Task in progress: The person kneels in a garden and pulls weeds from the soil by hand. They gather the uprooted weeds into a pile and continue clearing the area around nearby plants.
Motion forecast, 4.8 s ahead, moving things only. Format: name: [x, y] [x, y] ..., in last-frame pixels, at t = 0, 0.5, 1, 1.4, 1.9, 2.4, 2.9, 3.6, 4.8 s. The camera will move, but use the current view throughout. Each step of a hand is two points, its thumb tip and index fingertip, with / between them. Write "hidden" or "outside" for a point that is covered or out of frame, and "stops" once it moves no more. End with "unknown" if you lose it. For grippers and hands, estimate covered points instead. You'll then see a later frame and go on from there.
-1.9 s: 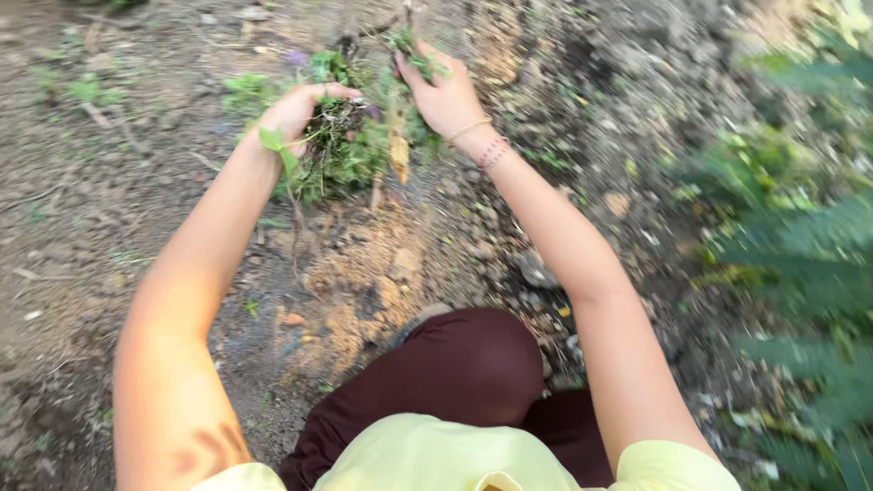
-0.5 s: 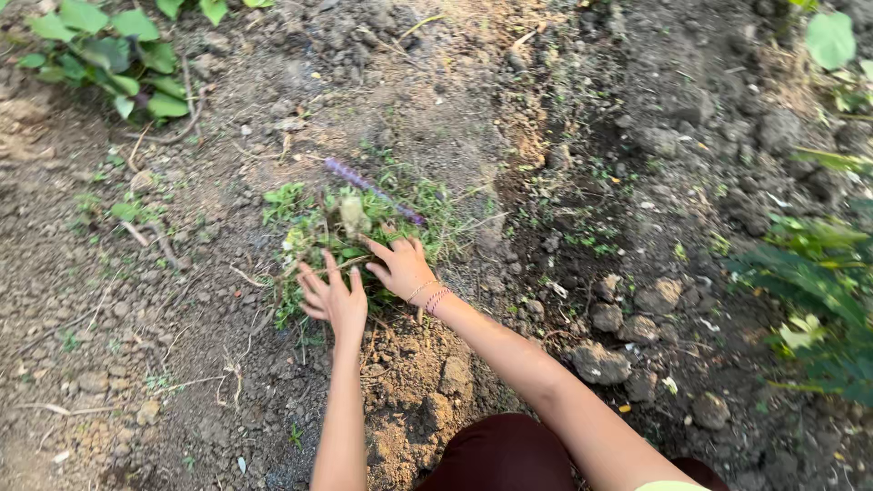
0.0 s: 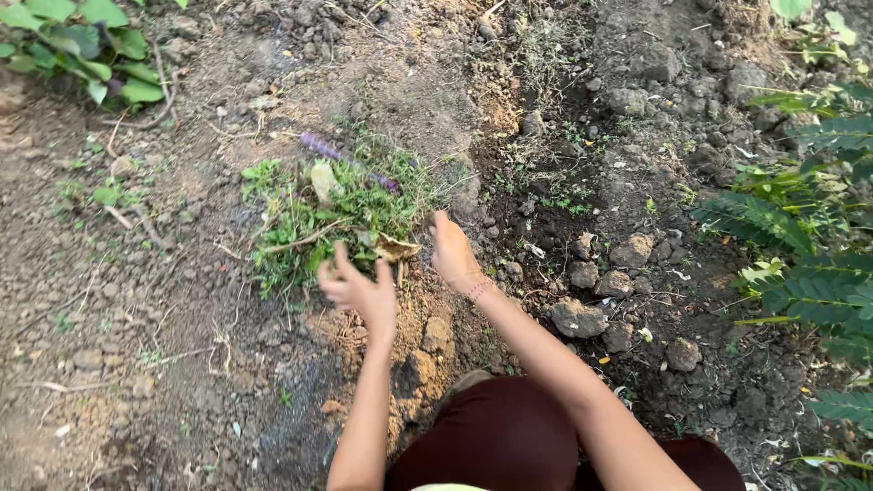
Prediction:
left hand: [378, 257]/[333, 242] [453, 278]/[425, 255] [540, 286]/[522, 253] [604, 324]/[594, 290] [634, 347]/[637, 334] [638, 353]/[642, 341] [678, 356]/[679, 345] [563, 311]/[564, 300] [487, 230]/[484, 219]
right hand: [432, 232]/[430, 221] [466, 281]/[480, 274] [597, 328]/[601, 312] [626, 365]/[630, 345] [637, 363]/[640, 344] [631, 366]/[638, 346] [660, 376]/[665, 361] [635, 346]/[640, 333] [596, 291]/[597, 280]

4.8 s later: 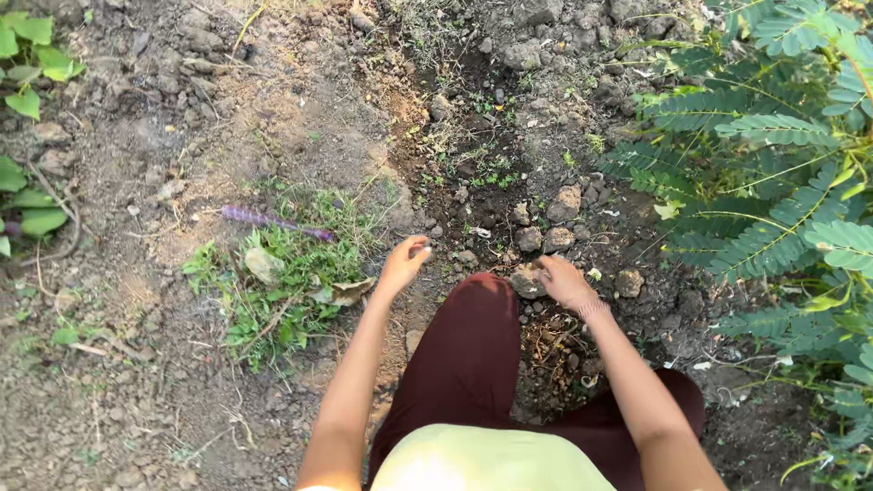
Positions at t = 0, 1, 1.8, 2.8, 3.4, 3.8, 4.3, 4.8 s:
handful of small thin weeds: [595, 143] [568, 158] [573, 153] [539, 152] [503, 157] [517, 172] [495, 165] [478, 151]
left hand: [428, 252]/[423, 238] [419, 205]/[416, 194] [501, 128]/[502, 120] [479, 143]/[482, 139] [466, 137]/[470, 133] [461, 138]/[465, 133] [449, 134]/[454, 130] [429, 132]/[433, 127]
right hand: [537, 275]/[536, 262] [557, 183]/[559, 172] [570, 150]/[575, 153] [535, 164]/[538, 164] [506, 163]/[508, 161] [501, 185]/[517, 185] [498, 176]/[502, 179] [481, 148]/[493, 150]

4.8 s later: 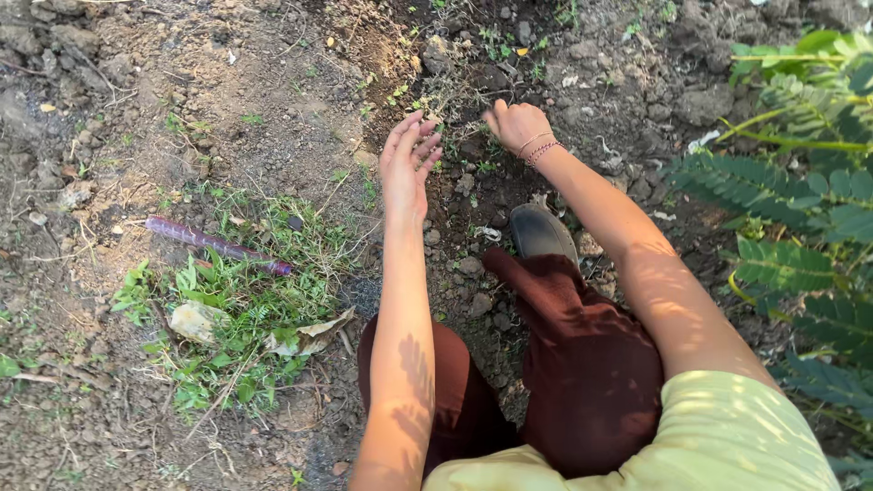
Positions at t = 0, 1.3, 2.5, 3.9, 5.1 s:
handful of small thin weeds: [487, 123] [453, 115] [545, 39] [398, 80] [343, 127]
left hand: [410, 127]/[417, 114] [394, 132]/[395, 122] [424, 113]/[427, 104] [360, 176]/[360, 164] [354, 149]/[356, 141]
right hand: [491, 116]/[507, 117] [456, 129]/[462, 111] [548, 42]/[558, 34] [399, 84]/[403, 66] [366, 136]/[351, 123]

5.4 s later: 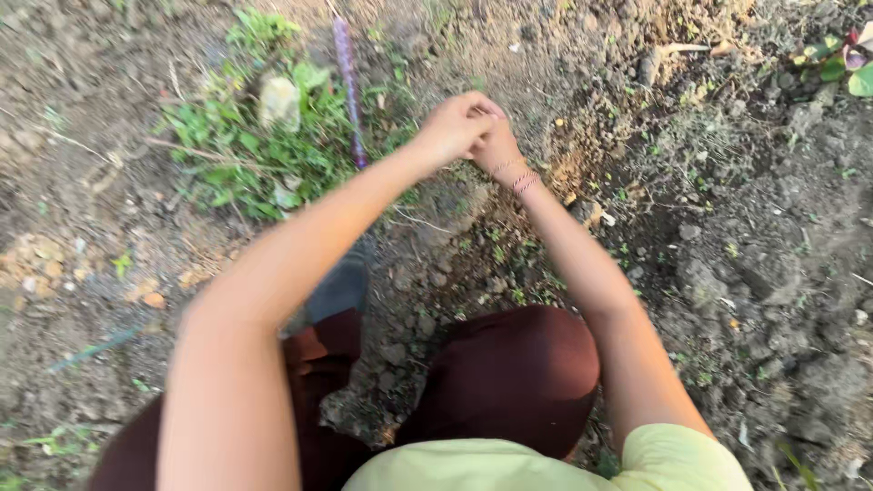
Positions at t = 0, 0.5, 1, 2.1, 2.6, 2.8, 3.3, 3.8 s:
handful of small thin weeds: [477, 109] [328, 113] [357, 166] stops
small weed clump with soil: hidden hidden [395, 30] [462, 17] [454, 36] [366, 52] [312, 102] hidden
left hand: [491, 119]/[493, 115] [308, 87]/[309, 77] [322, 115]/[319, 114] [323, 124]/[334, 106] [326, 123]/[336, 105] [324, 117]/[307, 68] [333, 124]/[309, 96] [313, 113]/[316, 78]
right hand: [464, 135]/[460, 119] [320, 125]/[338, 93] [387, 63]/[379, 41] [445, 43]/[446, 31] [448, 9]/[447, 3] [366, 28]/[363, 25] [346, 61]/[349, 61] [442, 57]/[454, 66]

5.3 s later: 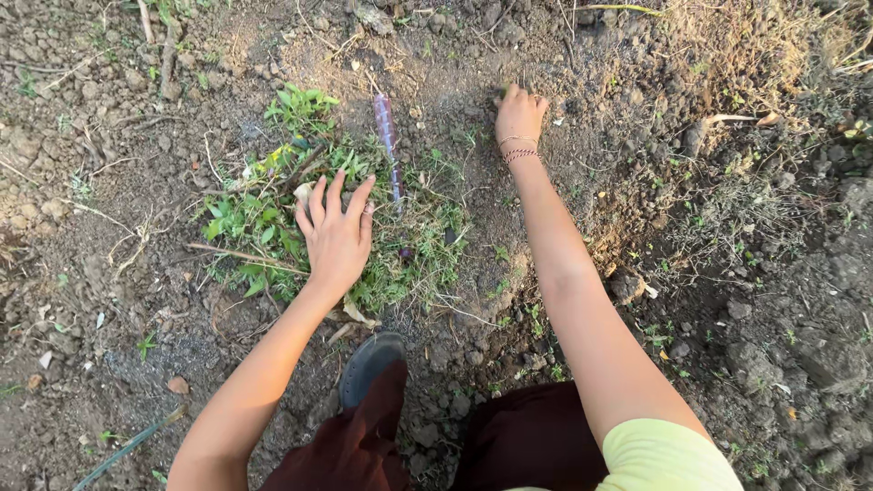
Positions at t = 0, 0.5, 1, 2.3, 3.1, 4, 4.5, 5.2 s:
left hand: [368, 214]/[370, 182] [366, 208]/[361, 175] [361, 226]/[355, 186] [406, 222]/[378, 162] [628, 287]/[656, 232] [714, 192]/[731, 157] [723, 143]/[738, 116] [757, 78]/[785, 41]
right hand: [499, 98]/[510, 94] [400, 163]/[407, 165] [391, 193]/[396, 187] [496, 268]/[496, 258] [694, 273]/[696, 268] [738, 224]/[743, 220] [745, 183]/[741, 182] [768, 124]/[773, 116]

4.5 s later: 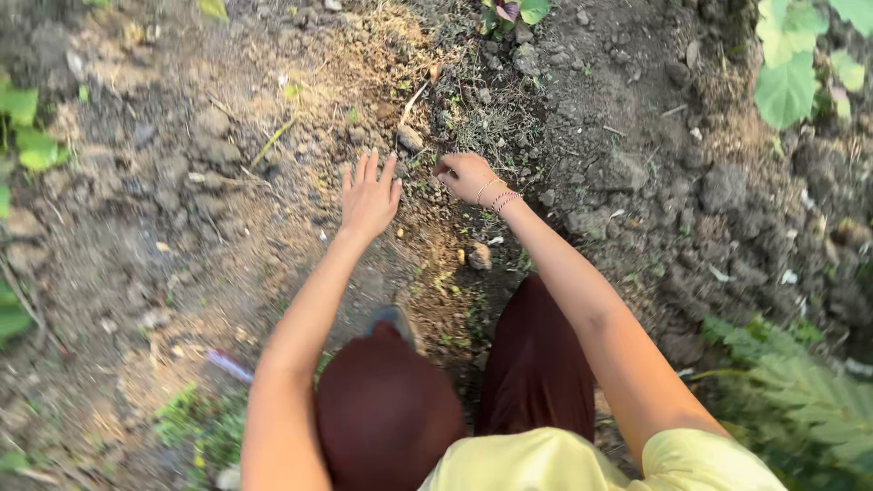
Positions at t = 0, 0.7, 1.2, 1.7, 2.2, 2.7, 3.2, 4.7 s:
tuft of dry grass: hidden hidden hidden [443, 47] [443, 47] [434, 14] [417, 26] [465, 128]
left hand: [398, 181]/[390, 153] [369, 132]/[359, 95] [389, 140]/[377, 111] [413, 148]/[400, 122] [435, 141]/[420, 121] [443, 80]/[425, 52] [424, 74]/[405, 53] [419, 97]/[400, 81]
right hand: [440, 178]/[440, 174] [411, 136]/[411, 122] [512, 158]/[517, 148] [457, 156]/[449, 114] [487, 153]/[472, 146] [438, 35]/outside [432, 63]/[422, 42] [493, 143]/[487, 128]

